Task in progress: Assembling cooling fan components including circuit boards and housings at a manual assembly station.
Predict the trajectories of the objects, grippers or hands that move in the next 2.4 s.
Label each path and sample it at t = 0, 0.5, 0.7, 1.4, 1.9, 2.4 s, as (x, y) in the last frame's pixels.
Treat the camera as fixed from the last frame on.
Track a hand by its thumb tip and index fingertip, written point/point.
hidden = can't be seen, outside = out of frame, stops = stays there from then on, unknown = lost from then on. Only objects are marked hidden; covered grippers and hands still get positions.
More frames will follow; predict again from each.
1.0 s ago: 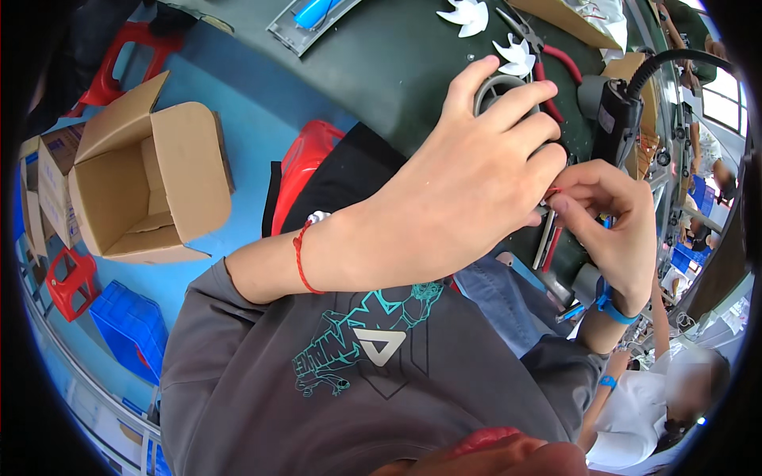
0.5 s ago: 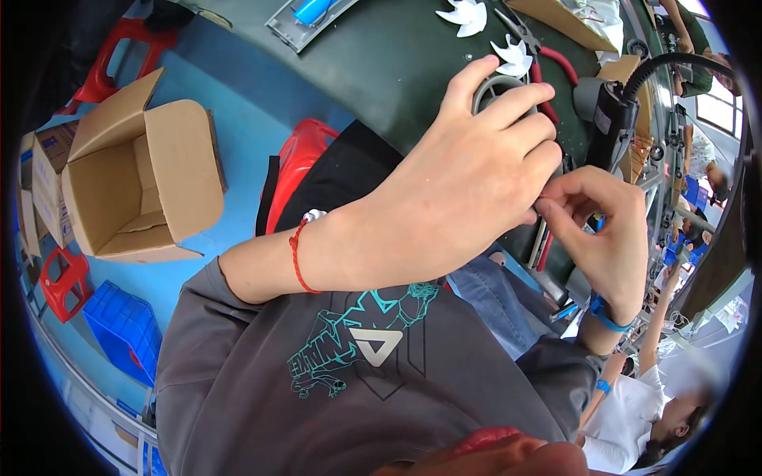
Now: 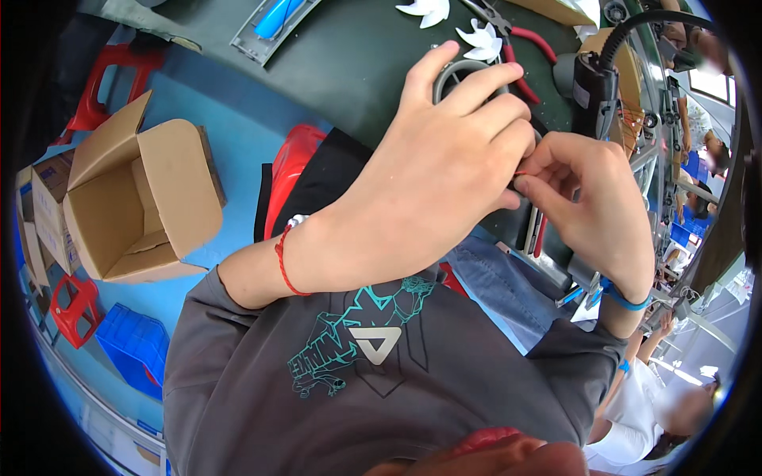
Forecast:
gray round motor housing with wires: (519, 161) (519, 152) (505, 153) (501, 159) (470, 151) (394, 26)
gray round fan housing: (462, 86) (462, 86) (462, 86) (462, 86) (362, 88) hidden
gray fan shell with handle: hidden hidden hidden (648, 72) (715, 126) (660, 284)
left hand: (498, 197)/(519, 156) (498, 193)/(520, 155) (485, 196)/(507, 156) (473, 197)/(502, 155) (435, 182)/(469, 140) (373, 65)/(384, 15)
right hand: (531, 186)/(538, 181) (530, 188)/(538, 184) (519, 186)/(533, 183) (648, 80)/(659, 82) (708, 130)/(708, 115) (593, 336)/(656, 266)

